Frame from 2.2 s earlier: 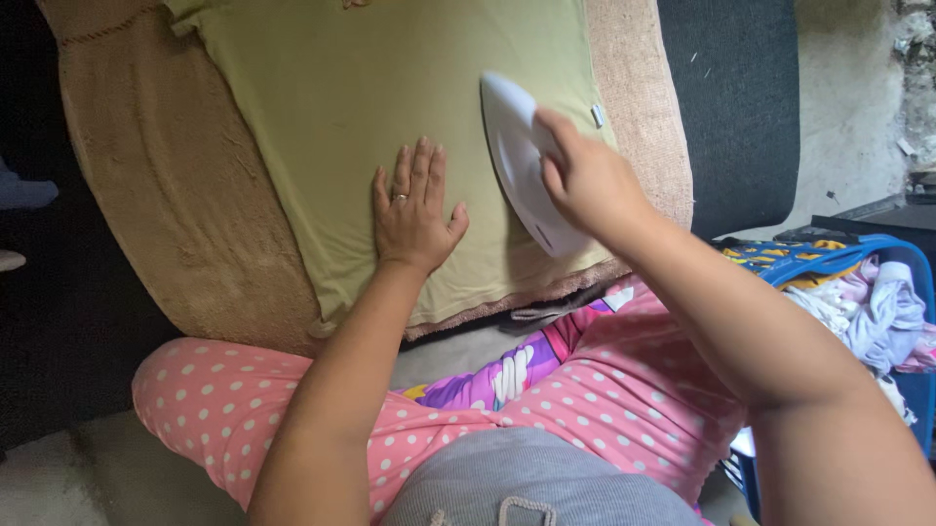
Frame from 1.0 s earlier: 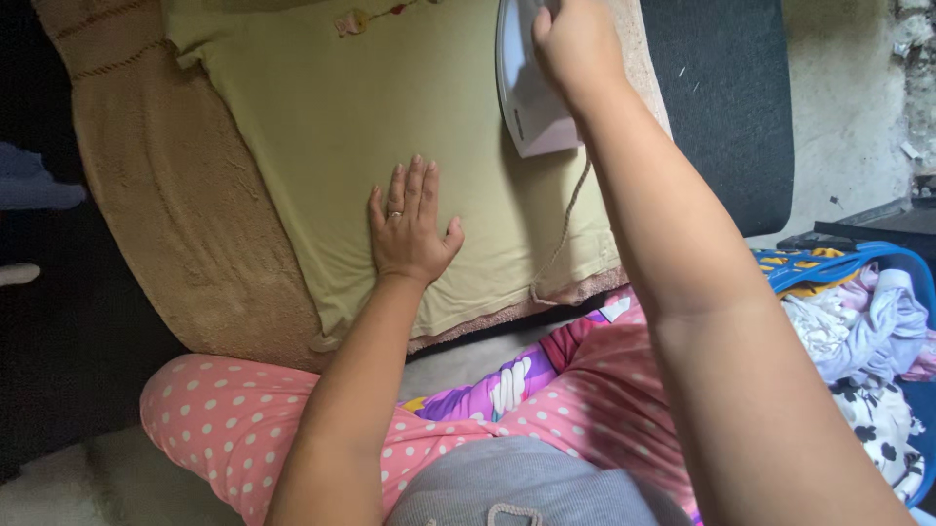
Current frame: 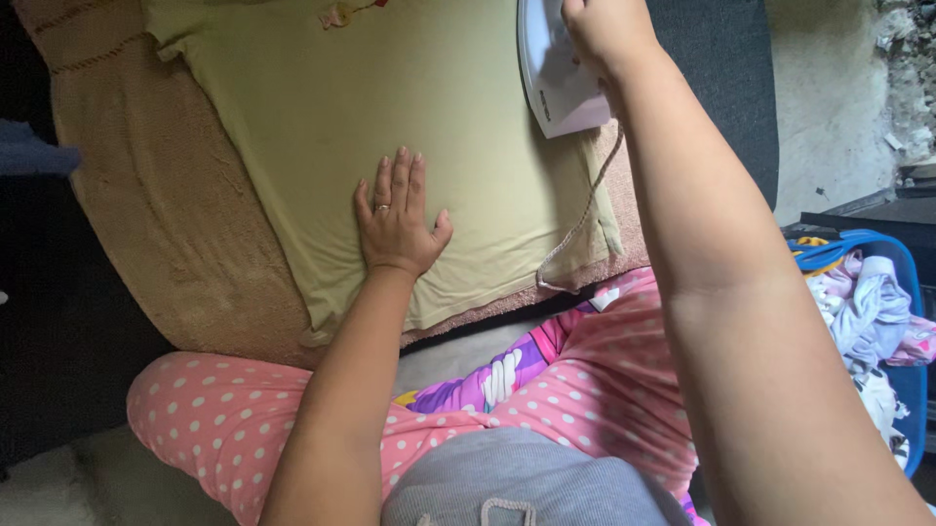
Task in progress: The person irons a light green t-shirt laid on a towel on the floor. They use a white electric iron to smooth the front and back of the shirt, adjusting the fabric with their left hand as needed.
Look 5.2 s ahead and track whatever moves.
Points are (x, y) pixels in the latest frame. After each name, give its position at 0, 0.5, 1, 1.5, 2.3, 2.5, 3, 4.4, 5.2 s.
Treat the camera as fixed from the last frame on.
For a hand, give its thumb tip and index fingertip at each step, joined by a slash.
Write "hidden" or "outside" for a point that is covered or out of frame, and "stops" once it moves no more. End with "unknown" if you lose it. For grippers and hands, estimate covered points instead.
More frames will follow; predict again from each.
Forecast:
white electric iron: (560, 61) (578, 195) (557, 200) (539, 209) (499, 260) (538, 232) (504, 244) (521, 214) (495, 224)
light green t-shirt: (402, 134) (402, 134) (402, 134) (417, 152) (436, 147) (449, 142) (455, 132) (452, 121) (457, 123)
left hand: (442, 215)/(416, 158) (439, 217)/(413, 164) (432, 333)/(428, 288) (425, 337)/(423, 313) (327, 294)/(305, 291) (329, 296)/(313, 294) stops
right hand: (571, 4)/(574, 13) (590, 184)/(599, 141) (563, 210)/(562, 165) (539, 220)/(539, 175) (505, 306)/(523, 267) (528, 245)/(564, 220) (496, 281)/(528, 248) (509, 232)/(551, 205) (479, 233)/(524, 205)

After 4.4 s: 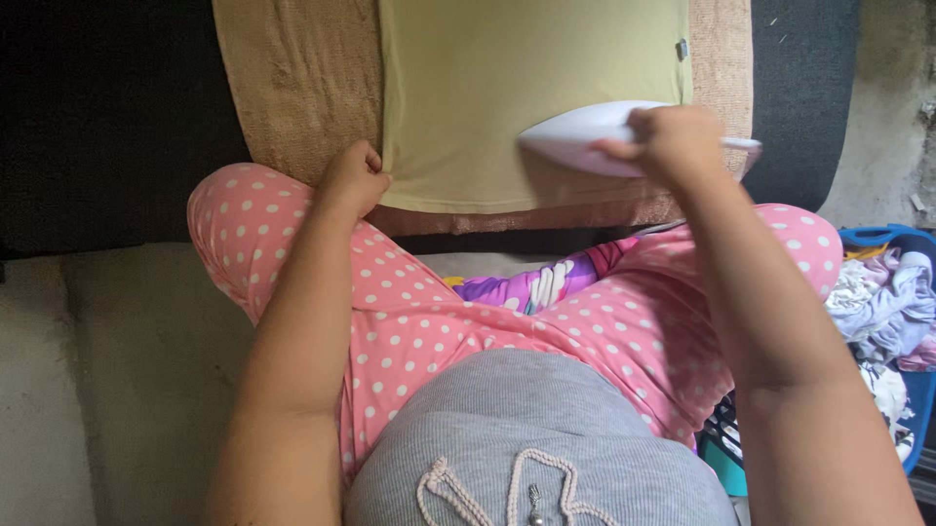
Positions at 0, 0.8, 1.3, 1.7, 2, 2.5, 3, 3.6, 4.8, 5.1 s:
white electric iron: (604, 139) (581, 137) (489, 136) (482, 130) (491, 115) (504, 122) outside (455, 4) (503, 201) (484, 163)
light green t-shirt: (534, 66) (535, 69) (537, 56) (536, 53) (532, 43) (537, 39) (527, 53) (536, 39) (517, 51) (513, 45)
left hand: (387, 179)/(376, 170) (387, 186)/(378, 176) (383, 184)/(374, 176) (386, 185)/(377, 178) (392, 182)/(376, 179) (394, 163)/(382, 177) (394, 172)/(381, 186) stops
right hand: (590, 151)/(633, 139) (567, 139)/(612, 128) (467, 148)/(510, 131) (466, 133)/(516, 122) (476, 113)/(522, 106) (492, 141)/(533, 109) outside outside (503, 206)/(530, 185) (495, 171)/(496, 125)

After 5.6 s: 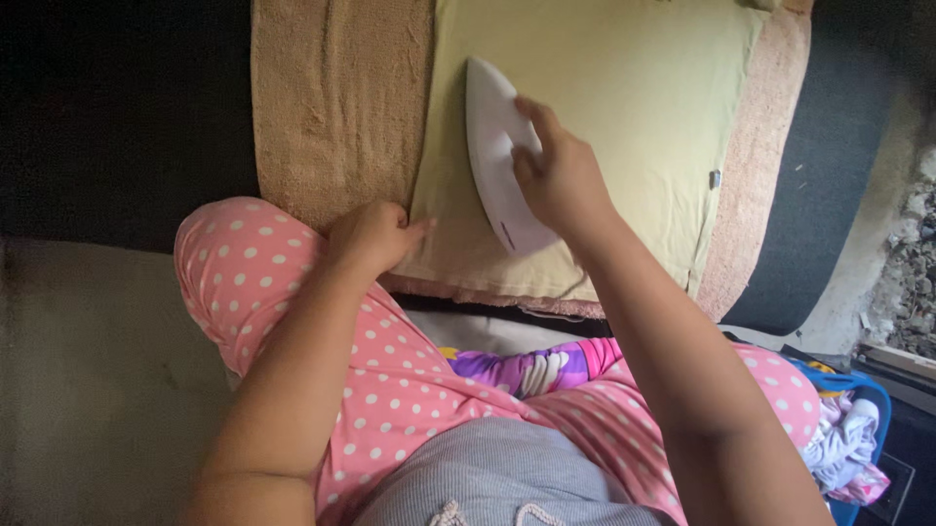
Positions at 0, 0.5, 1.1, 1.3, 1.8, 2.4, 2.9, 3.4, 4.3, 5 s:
white electric iron: (512, 158) (490, 77) (536, 277) (543, 270) (552, 96) (607, 239) (600, 119) (707, 151) (719, 224) (825, 215)
light green t-shirt: (592, 114) (598, 118) (573, 120) stops
left hand: (429, 229)/(399, 239) (430, 227)/(399, 248) (438, 209)/(423, 204) (477, 188)/(482, 157) (493, 172)/(478, 112) (508, 170)/(493, 104) (533, 164)/(530, 101) (532, 163)/(531, 102) (524, 163)/(525, 107) (527, 177)/(528, 120)
right hand: (519, 150)/(521, 96) (492, 21)/outside (537, 294)/(544, 243) (545, 289)/(556, 237) (567, 65)/(580, 14) (611, 251)/(633, 197) (611, 107)/(637, 49) (746, 106)/(759, 85) (738, 214)/(770, 178) (787, 224)/(818, 219)

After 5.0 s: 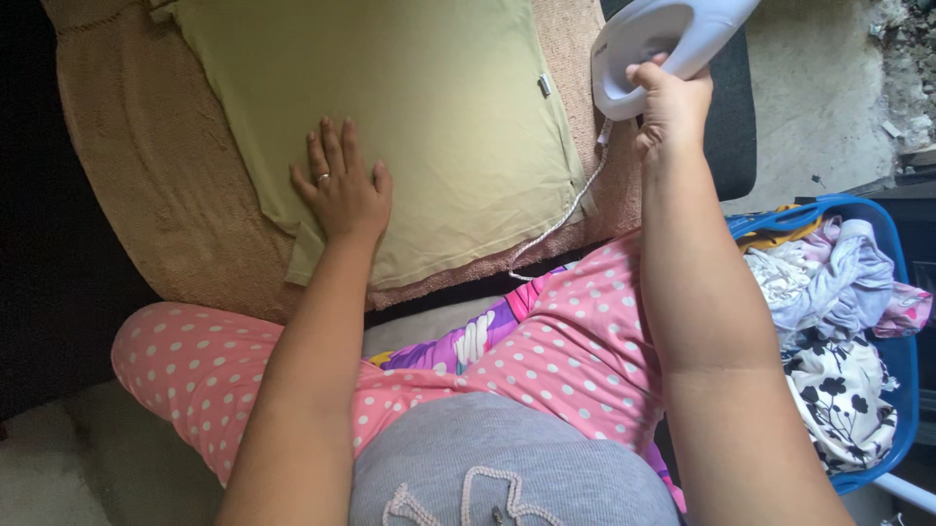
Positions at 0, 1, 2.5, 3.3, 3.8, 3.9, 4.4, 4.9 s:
white electric iron: (665, 44) (655, 45) (655, 45) (655, 45) (655, 45) (655, 45) (636, 50) (440, 105)
light green t-shirt: (392, 95) (367, 109) (368, 88) (357, 110) (347, 134) stops
left hand: (378, 169)/(345, 122) (312, 269)/(282, 260) (164, 39)/(98, 8) (267, 216)/(237, 191) (335, 233)/(315, 200) (383, 237)/(370, 199) (458, 211)/(451, 202) (383, 243)/(377, 214)
right hand: (633, 74)/(663, 51) (564, 76)/(565, 60) unknown

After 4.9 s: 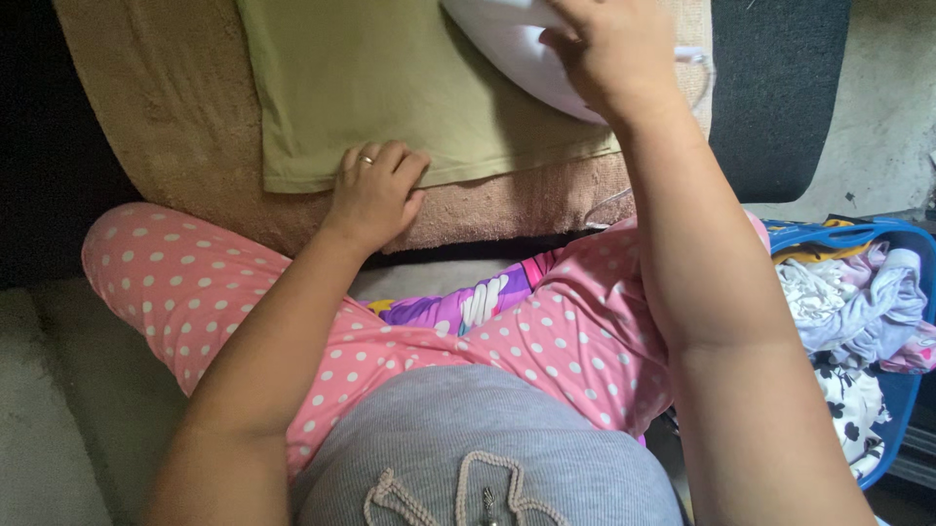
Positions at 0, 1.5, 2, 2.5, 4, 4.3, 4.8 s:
white electric iron: (538, 47) (546, 106) (519, 106) (411, 142) (378, 74) (512, 15) (385, 66)
light green t-shirt: (417, 66) (421, 61) (410, 65) (404, 50) (395, 7) (391, 25) (382, 1)
left hand: (422, 196)/(423, 162) (307, 155)/(288, 145) (319, 164)/(306, 141) (317, 166)/(305, 144) (293, 124)/(294, 135) stops
right hand: (547, 43)/(547, 5) (547, 124)/(585, 88) (524, 111)/(573, 85) (428, 169)/(455, 129) (387, 82)/(424, 39) outside (405, 72)/(440, 27)

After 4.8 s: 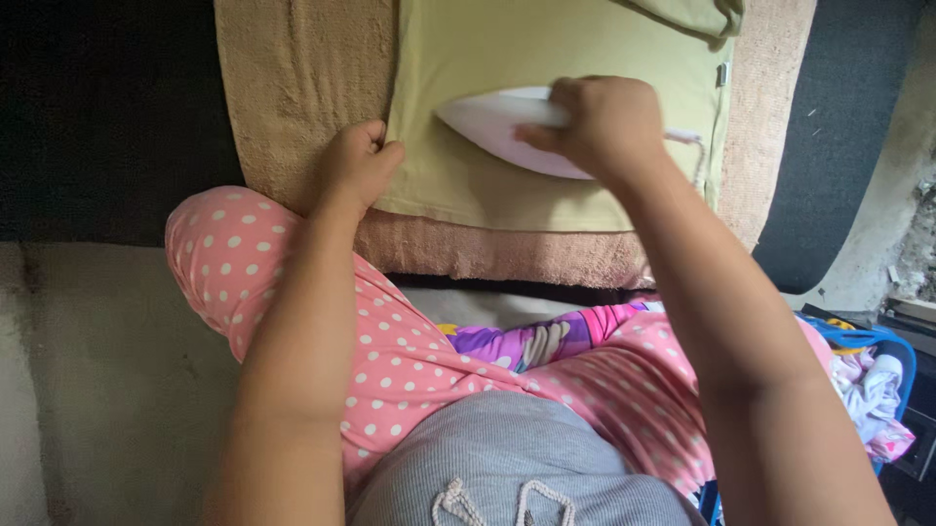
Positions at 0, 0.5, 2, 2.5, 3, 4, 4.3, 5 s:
white electric iron: (524, 129) (512, 63) (462, 208) (539, 226) (520, 199) (511, 195) (511, 181) (495, 211)
light green t-shirt: (559, 80) (553, 101) (551, 115) (560, 119) (561, 113) (565, 121) (563, 113) (567, 104)
left hand: (397, 149)/(394, 156) (399, 158)/(392, 160) (374, 208)/(361, 186) (377, 206)/(367, 184) (374, 202)/(361, 181) stops
right hand: (528, 133)/(568, 100) (485, 10)/(511, 8) (451, 229)/(486, 200) (528, 247)/(564, 225) (516, 218)/(553, 192) (502, 222)/(532, 188) (511, 197)/(547, 165) (473, 245)/(498, 210)

